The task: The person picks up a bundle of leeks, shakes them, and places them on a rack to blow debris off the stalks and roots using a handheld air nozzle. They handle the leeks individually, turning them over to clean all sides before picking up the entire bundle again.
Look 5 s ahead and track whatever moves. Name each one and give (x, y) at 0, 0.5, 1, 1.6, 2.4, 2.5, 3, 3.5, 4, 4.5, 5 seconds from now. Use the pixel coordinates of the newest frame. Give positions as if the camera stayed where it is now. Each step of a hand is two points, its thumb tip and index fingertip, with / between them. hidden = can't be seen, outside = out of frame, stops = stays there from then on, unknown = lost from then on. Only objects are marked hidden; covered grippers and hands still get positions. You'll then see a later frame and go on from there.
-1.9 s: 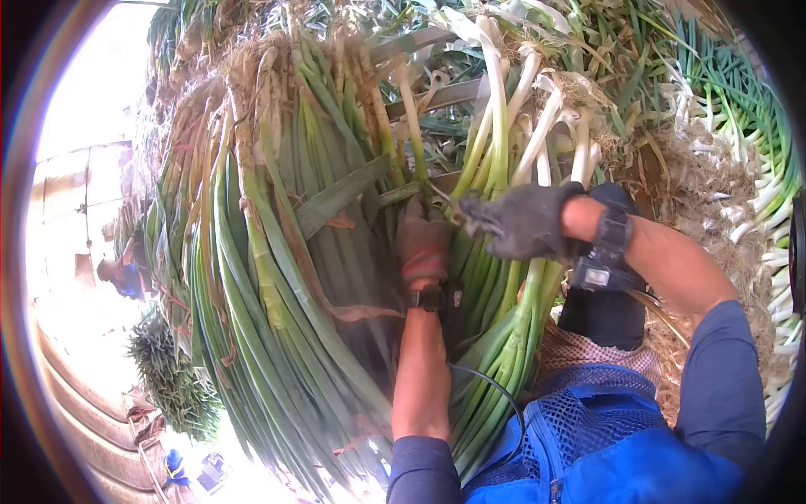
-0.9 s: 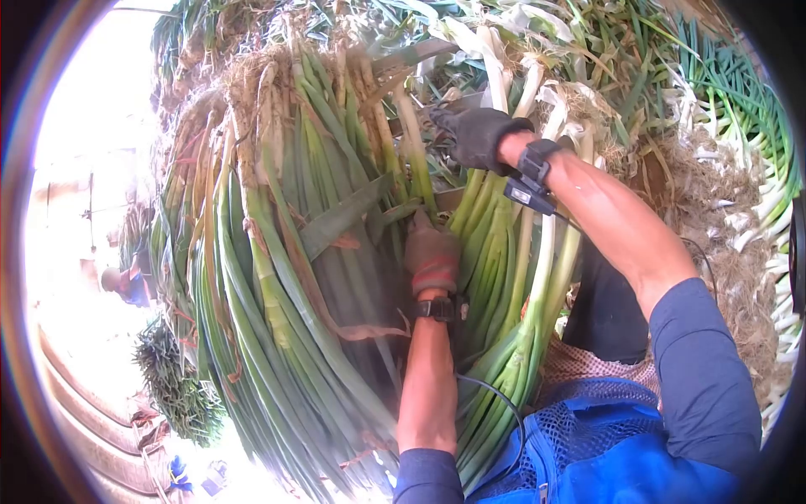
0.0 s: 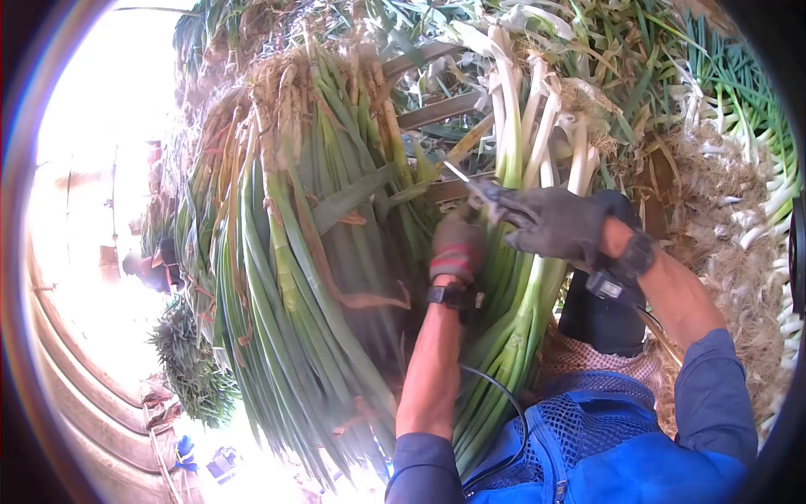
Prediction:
handheld air nozzle: (482, 193) (429, 186) (400, 105) (420, 107) (474, 187) (424, 229) (322, 306) (309, 285) (270, 161) (282, 176) (343, 207)
slender leek: (405, 179) (401, 181) (402, 164) (426, 174) hidden hidden hidden hidden hidden hidden hidden
long white-stalked leek: hidden hidden hidden hidden (286, 247) (286, 247) (283, 284) (281, 281) (281, 271) (285, 267) (352, 314)
left hand: (474, 217)/(478, 206) (420, 204)/(419, 192) (427, 179)/(402, 161) (441, 175)/(426, 173) (370, 229)/(361, 217) (291, 248)/(283, 244) (298, 269)/(279, 270) (299, 267)/(276, 270) (308, 268)/(277, 270) (303, 274)/(284, 271) (365, 337)/(359, 321)
right hand: (514, 233)/(501, 197) (456, 211)/(436, 183) (415, 126)/(407, 113) (438, 134)/(423, 107) (499, 242)/(485, 200) (468, 279)/(449, 236) (355, 343)/(338, 309) (335, 317)/(321, 276) (287, 190)/(279, 160) (301, 201)/(287, 174) (376, 260)/(359, 215)

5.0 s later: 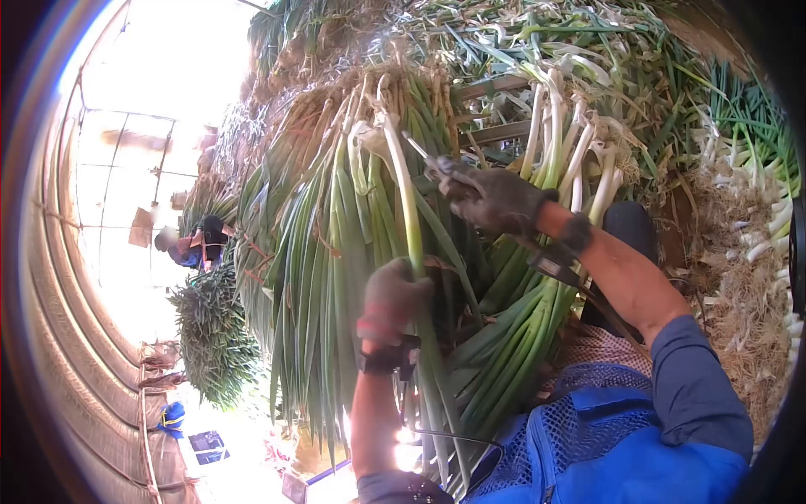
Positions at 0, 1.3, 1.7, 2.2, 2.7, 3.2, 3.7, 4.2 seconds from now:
handheld air nozzle: (436, 165) (522, 157) (438, 202) (417, 171) (409, 129) (436, 179) (507, 169) (442, 223)
long white-stalked leek: (416, 262) (539, 229) (539, 229) (539, 229) hidden hidden hidden hidden
leek with broad leaves: hidden (379, 197) (384, 195) (388, 214) (389, 218) (405, 254) (461, 273) (461, 273)
leek with blue-green leaves: hidden (341, 191) (341, 191) (341, 191) (341, 191) (341, 191) (341, 191) (349, 210)
left hand: (425, 279)/(420, 269) (500, 223)/(489, 208) (393, 186)/(372, 192) (399, 215)/(378, 212) (399, 217)/(388, 214) (412, 255)/(408, 252) (434, 234)/(427, 225) (359, 213)/(341, 215)
right hand: (454, 205)/(444, 175) (528, 201)/(522, 167) (461, 233)/(446, 207) (423, 200)/(416, 170) (412, 155)/(414, 130) (453, 212)/(438, 185) (515, 211)/(511, 184) (471, 267)/(453, 231)

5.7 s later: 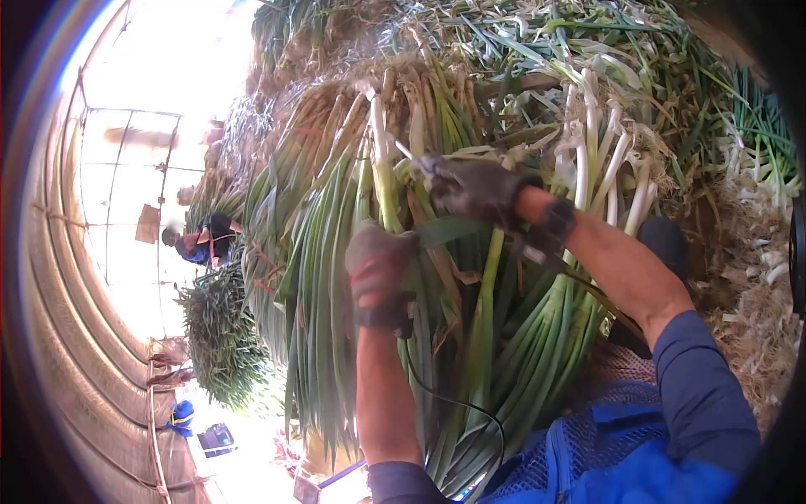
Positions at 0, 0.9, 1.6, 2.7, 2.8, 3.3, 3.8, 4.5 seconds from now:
handheld air nozzle: (423, 166) (549, 199) (473, 266) (459, 293) (455, 298) (440, 192) (431, 138) (474, 256)
leek with blue-green leaves: (393, 229) (550, 276) stops
thick long leek: (418, 195) (418, 195) (405, 260) (413, 259) (415, 260) (414, 258) (419, 255) (394, 258)
left hand: (411, 235)/(383, 238) (486, 270)/(476, 250) (421, 280)/(406, 273) (427, 272)/(403, 270) (430, 275)/(403, 270) (429, 269)/(404, 272) (428, 266)/(411, 272) (411, 265)/(408, 275)
right hand: (437, 197)/(427, 165) (560, 252)/(554, 225) (499, 319)/(480, 285) (483, 333)/(466, 294) (482, 332)/(465, 293) (445, 222)/(440, 193) (438, 159)/(437, 130) (505, 288)/(483, 250)

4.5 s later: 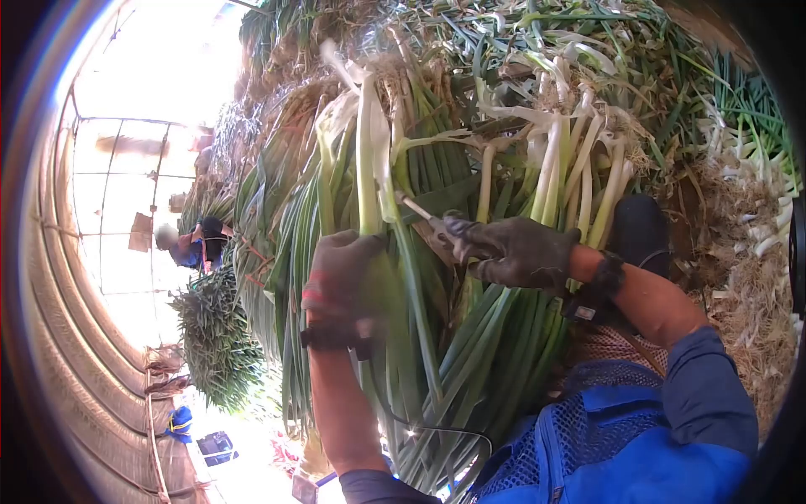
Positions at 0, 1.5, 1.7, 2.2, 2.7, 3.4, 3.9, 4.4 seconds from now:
handheld air nozzle: (443, 228) (541, 161) (508, 197) (494, 194) (478, 217) (460, 202) (430, 253) (412, 191)
thick long leek: (371, 237) (536, 206) (522, 206) stops
thick leek with peeling skin: hidden hidden hidden hidden (395, 202) (374, 233) (388, 265) (392, 265)
loose flat green leaf: (441, 199) (441, 199) (441, 199) (417, 180) (391, 141) hidden hidden hidden
left hand: (384, 238)/(382, 249) (520, 193)/(504, 194) (429, 192)/(404, 188) (386, 190)/(374, 195) (406, 196)/(388, 182) (386, 233)/(381, 236) (392, 267)/(391, 276) (378, 266)/(388, 278)
right hand: (474, 257)/(452, 222) (568, 214)/(555, 168) (539, 241)/(521, 198) (528, 243)/(512, 216) (516, 256)/(494, 218) (491, 259)/(466, 212) (460, 297)/(441, 257) (423, 218)/(417, 189)

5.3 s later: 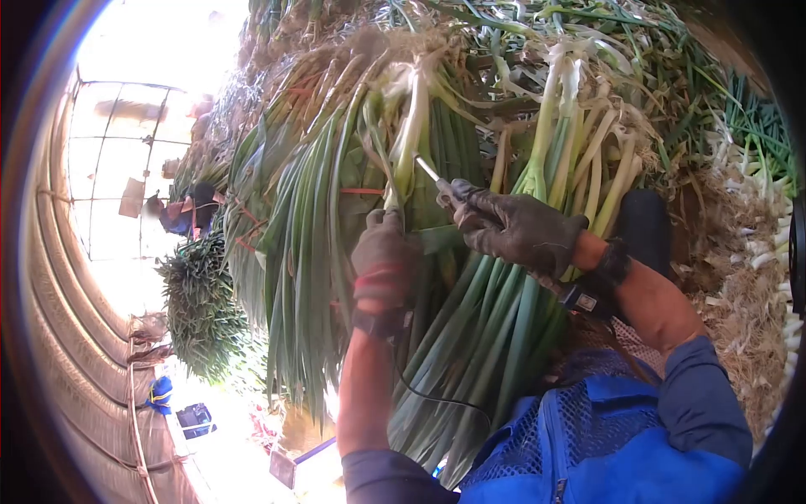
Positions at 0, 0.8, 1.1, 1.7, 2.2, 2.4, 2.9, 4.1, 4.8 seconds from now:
handheld air nozzle: (448, 190) (427, 108) (430, 111) (454, 141) (502, 216) (496, 231) (490, 230) (479, 152) (496, 143)
thick leek with peeling skin: (395, 212) (390, 208) (391, 209) (407, 225) (398, 220) (426, 230) (409, 224) (415, 234) (421, 210)
left hand: (401, 233)/(390, 212) (398, 211)/(379, 204) (399, 209)/(392, 206) (419, 232)/(398, 218) (414, 234)/(397, 215) (435, 232)/(419, 220) (432, 233)/(398, 207) (380, 206)/(371, 207) (452, 203)/(441, 194)
right hand: (467, 227)/(450, 198) (432, 136)/(429, 106) (436, 141)/(432, 106) (464, 184)/(457, 147) (525, 276)/(504, 239) (526, 285)/(504, 246) (515, 276)/(492, 233) (490, 192)/(480, 153) (509, 177)/(499, 149)

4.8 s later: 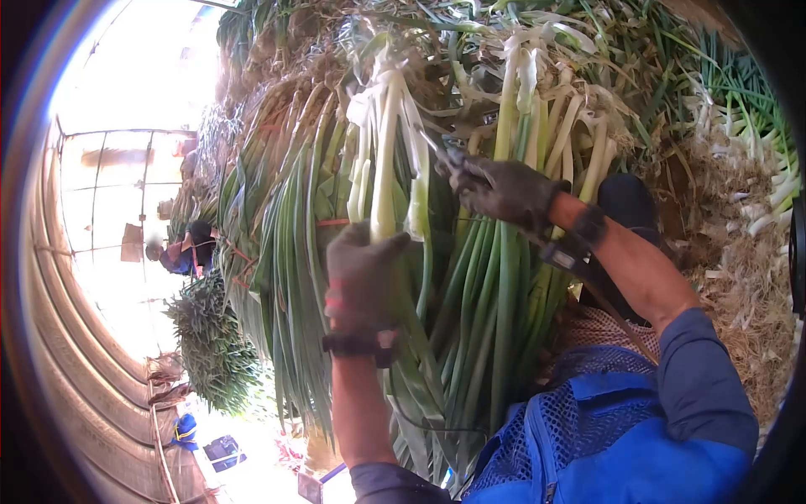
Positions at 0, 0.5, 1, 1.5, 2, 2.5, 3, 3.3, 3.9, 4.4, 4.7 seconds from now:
handheld air nozzle: (448, 160) (530, 160) (482, 190) (424, 214) (409, 198) (406, 201) (392, 107) (412, 118) (430, 121) (431, 175) (492, 146)
thick leek with peeling skin: (382, 242) (322, 40) (455, 229) (448, 222) stops
leek with pale straight stalk: hidden hidden (391, 205) (391, 205) (391, 205) (391, 205) (396, 210) (393, 217) (393, 233) (340, 206) (394, 171)
left hand: (406, 233)/(397, 224) (361, 69)/(347, 25) (437, 225)/(434, 221) (428, 239)/(421, 241) (387, 210)/(374, 213) (296, 138)/(305, 136) (399, 209)/(390, 214) (396, 222)/(383, 223) (400, 251)/(380, 247) (350, 210)/(338, 218) (407, 172)/(398, 183)
right hand: (466, 193)/(453, 164) (562, 220)/(547, 163) (520, 234)/(500, 197) (447, 250)/(433, 212) (431, 234)/(422, 206) (431, 237)/(418, 201) (398, 134)/(394, 109) (412, 140)/(410, 113) (426, 149)/(423, 122) (457, 216)/(439, 164) (523, 199)/(510, 141)

